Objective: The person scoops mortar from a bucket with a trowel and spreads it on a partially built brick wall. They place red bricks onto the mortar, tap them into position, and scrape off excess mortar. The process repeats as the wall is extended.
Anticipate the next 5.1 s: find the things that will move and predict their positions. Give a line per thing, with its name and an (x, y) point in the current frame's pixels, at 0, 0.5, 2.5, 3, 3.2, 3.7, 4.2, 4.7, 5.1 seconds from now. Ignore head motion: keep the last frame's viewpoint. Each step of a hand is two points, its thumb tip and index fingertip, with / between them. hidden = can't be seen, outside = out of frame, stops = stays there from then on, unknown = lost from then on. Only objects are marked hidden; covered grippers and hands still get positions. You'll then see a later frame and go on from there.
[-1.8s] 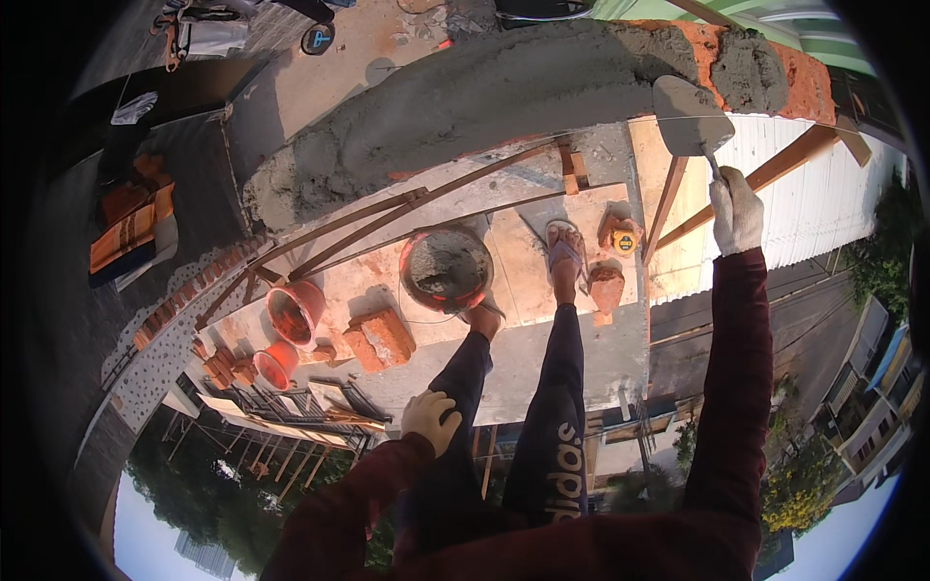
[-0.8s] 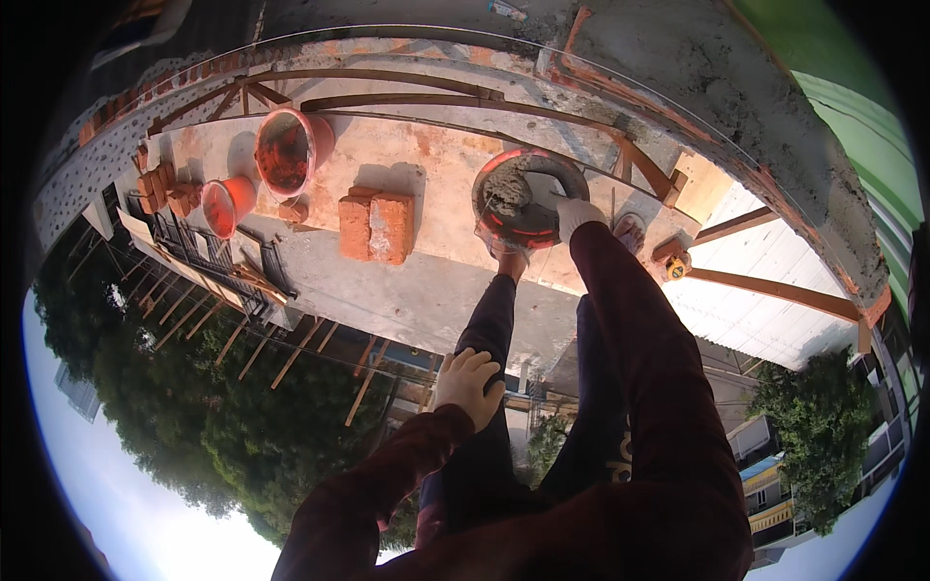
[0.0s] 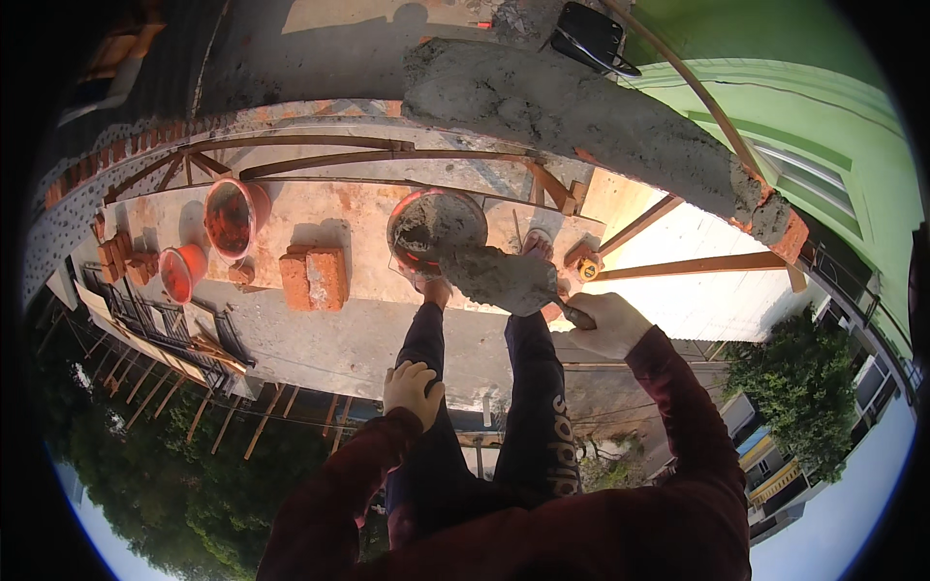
steel trowel with wooden handle: (509, 282) (715, 178) (622, 95) (560, 197) (613, 175) (624, 243) (494, 230) (489, 240) (479, 281)
red brick with grey stains: (295, 280) (295, 280) (295, 280) (295, 280) (295, 280) (295, 280) (296, 282) (294, 283) (352, 330)
left hand: (440, 388)/(432, 377) (451, 378)/(442, 370) (447, 384)/(445, 380) (434, 371)/(430, 366) (431, 373)/(427, 366) (364, 337)/(340, 325) (352, 277)/(308, 269) (350, 284)/(307, 274) (357, 374)/(317, 295)
right hand: (576, 332)/(579, 320) (724, 228)/(732, 204) (708, 156)/(705, 137) (615, 271)/(631, 256) (642, 237)/(655, 227) (644, 302)/(651, 288) (520, 277)/(524, 274) (513, 285)/(518, 283) (494, 335)/(500, 341)

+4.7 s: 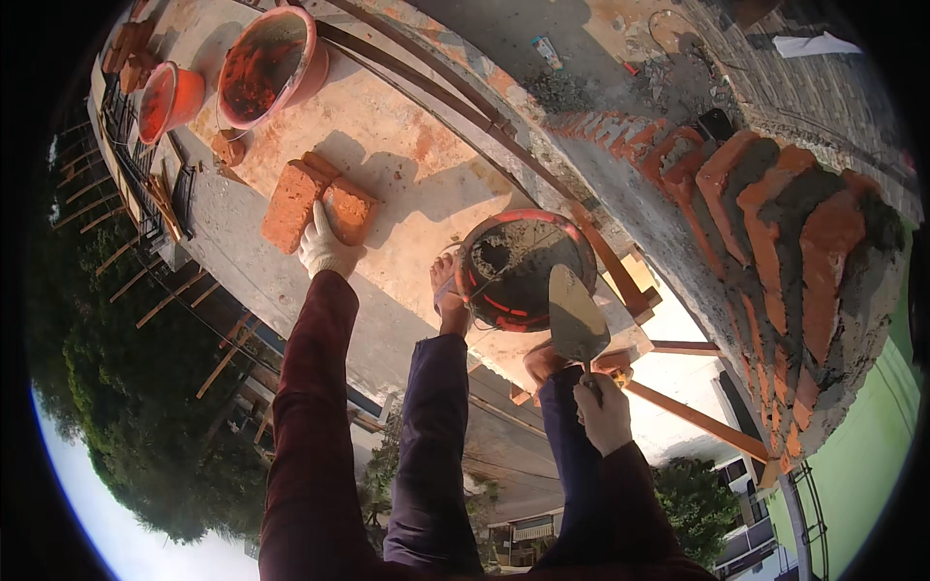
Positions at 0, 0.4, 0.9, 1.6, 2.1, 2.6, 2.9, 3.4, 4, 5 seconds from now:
steel trowel with wooden handle: (577, 320) (566, 380) (562, 450) (619, 470) (614, 465) (739, 482) hidden (900, 387) (901, 399) (903, 389)
red brick with grey stains: (292, 208) (456, 475) hidden (879, 342) (877, 340) (853, 316) (854, 303) (843, 287) stops
left hand: (361, 251)/(314, 206) (391, 492)/(412, 368) (836, 429)/(903, 393) (823, 363)/(883, 357) (809, 374)/(882, 338) (842, 282)/(879, 251) (862, 252)/(890, 202) (855, 240)/(881, 186) (848, 225)/(872, 165) (856, 235)/(889, 189)
right hand: (578, 388)/(580, 385) (548, 450)/(544, 452) (534, 508)/(529, 510) (591, 534)/(583, 532) (582, 532)/(577, 528) (647, 570)/(672, 542) (791, 538)/(837, 502) (813, 484)/(838, 446) (826, 486)/(842, 447) (839, 476)/(842, 438)

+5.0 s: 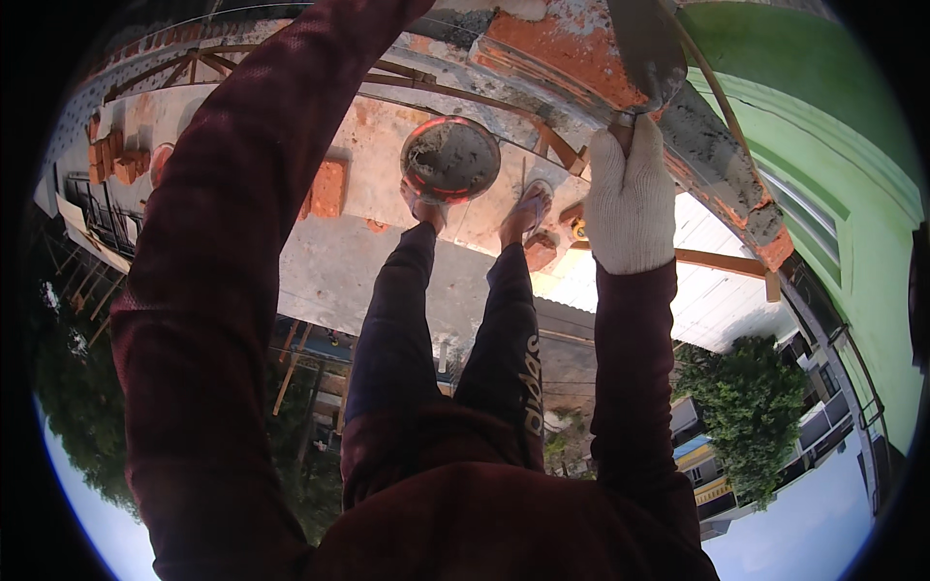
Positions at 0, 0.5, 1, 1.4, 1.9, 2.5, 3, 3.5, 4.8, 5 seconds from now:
steel trowel with wooden handle: (648, 52) (640, 54) (661, 68) (604, 166) (642, 149) (645, 71) (625, 6) outside (519, 248) (492, 275)
red brick with grey stains: (564, 46) (571, 48) (601, 46) (589, 46) stops
plain red brick: (295, 190) (295, 190) (295, 190) (295, 190) (295, 190) (295, 190) (295, 190) (295, 190) (412, 245) (593, 227)
left hand: (529, 14)/outside (530, 7)/outside (565, 31)/outside (546, 18)/outside outside outside (343, 209)/(348, 203) (390, 237)/(384, 229) (393, 288)/(392, 195) (533, 294)/(643, 160)
right hand: (607, 136)/(629, 124) (607, 134)/(622, 127) (593, 143)/(619, 125) (603, 262)/(618, 243) (650, 211)/(655, 206) (608, 204)/(644, 163) (586, 173)/(615, 132) outside (521, 310)/(530, 303) (474, 318)/(476, 321)

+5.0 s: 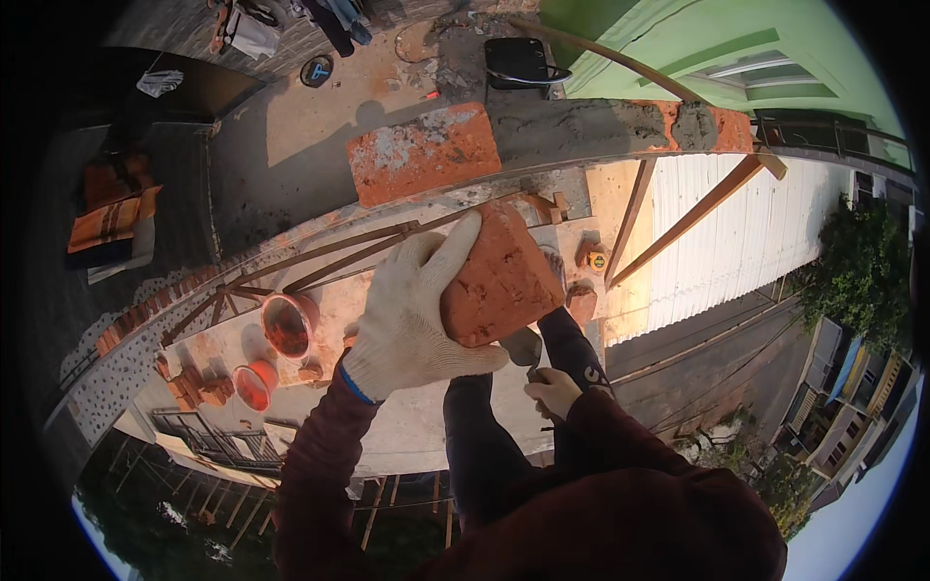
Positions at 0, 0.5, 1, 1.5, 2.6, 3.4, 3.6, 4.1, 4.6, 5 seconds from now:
steel trowel with wooden handle: (523, 347) (488, 339) (479, 333) (492, 325) (465, 276) stops
red brick with grey stains: (424, 154) (424, 154) (424, 154) (424, 154) (424, 154) (424, 154) (424, 154) (424, 154) (403, 125) (391, 109)
plain red brick: (498, 276) (598, 121) (547, 138) (385, 280) (365, 339) (374, 361) stops
left hand: (489, 349)/(466, 215) (595, 139)/(621, 38) (585, 142)/(610, 47) (379, 363)/(341, 244) (375, 348)/(344, 343) (327, 166)/(334, 135) (322, 162)/(330, 122) (318, 198)/(323, 125) (374, 200)/(380, 96) (387, 191)/(392, 99)
right hand: (528, 389)/(533, 390) (486, 391)/(489, 391) (476, 386)/(477, 384) (482, 376)/(482, 374) (497, 268)/(497, 262) (489, 259)/(472, 246) (491, 259)/(473, 247) (484, 258)/(463, 248) stops

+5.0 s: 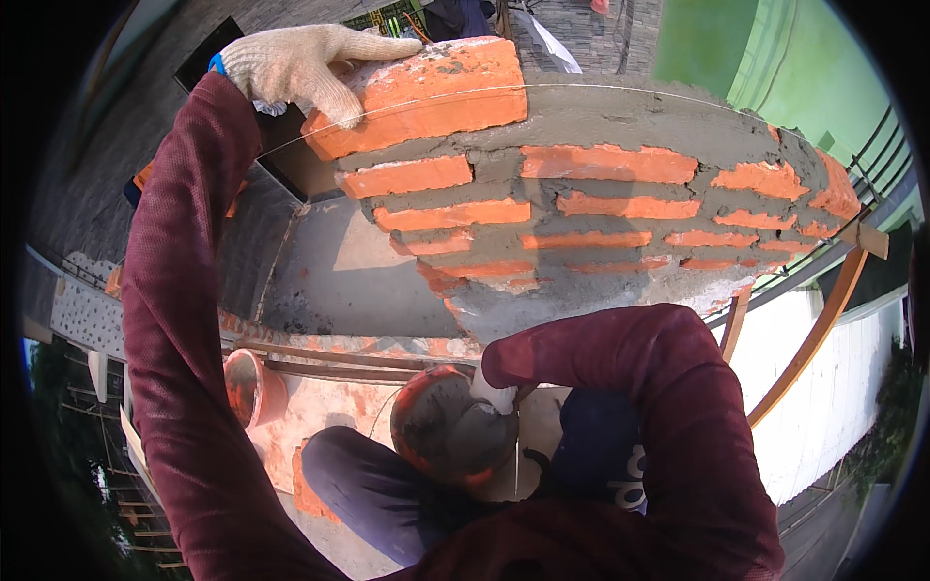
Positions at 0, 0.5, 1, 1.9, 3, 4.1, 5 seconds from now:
steel trowel with wooden handle: (474, 430) (482, 432) (479, 412) (462, 419) (476, 408) (461, 371) (706, 36)
plain red brick: (304, 476) (304, 476) (304, 476) (184, 358) (639, 83) (645, 88) (649, 91)
left hand: (355, 140)/(413, 52) (375, 71)/(396, 25) (250, 443)/(241, 425) (222, 391)/(173, 318) (679, 124)/(693, 46) (607, 79)/(598, 26) (584, 70)/(584, 40)
right hand: (506, 413)/(489, 400) (522, 415)/(504, 404) (521, 383)/(520, 374) (495, 408)/(489, 398) (498, 390)/(478, 378) (523, 359)/(514, 348) (797, 113)/(778, 54)

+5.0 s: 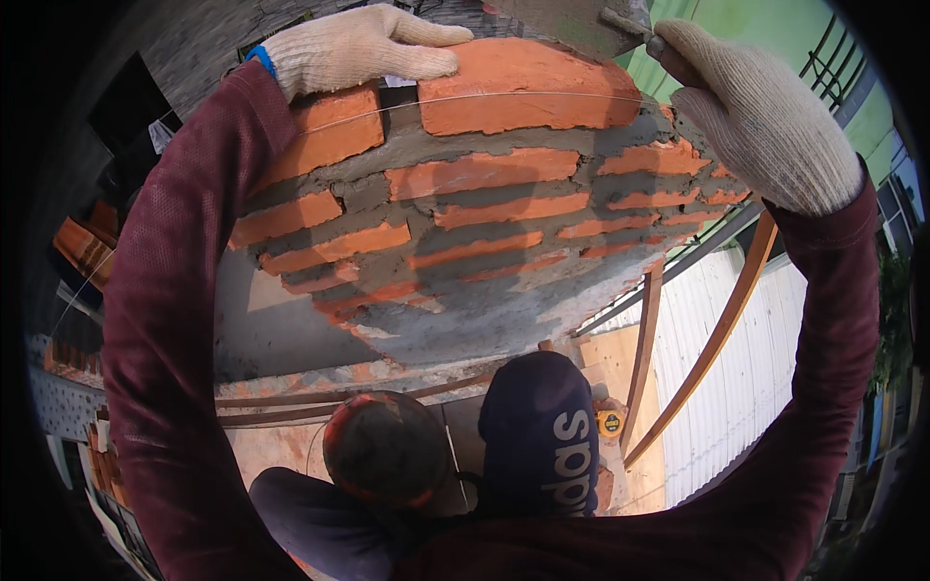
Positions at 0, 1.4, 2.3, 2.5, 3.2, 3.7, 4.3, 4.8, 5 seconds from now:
steel trowel with wooden handle: (581, 22) outside (554, 93) (537, 83) (540, 74) (493, 441) (433, 442) (412, 473) (396, 476)
plain red brick: (526, 87) (520, 85) (514, 83) (517, 85) (522, 79) (483, 71) stops
left hand: (446, 77)/(453, 45) (428, 103)/(436, 57) (421, 121)/(434, 73) (422, 127)/(435, 77) (431, 128)/(442, 76) (301, 471)/(303, 461) outside outside outside
right hand: (687, 86)/(666, 29) (701, 113)/(700, 77) (630, 172)/(624, 140) (606, 172)/(609, 138) (604, 156)/(604, 132) (525, 497)/(521, 471) (465, 467)/(465, 460) (467, 495)/(464, 481) (473, 504)/(471, 490)

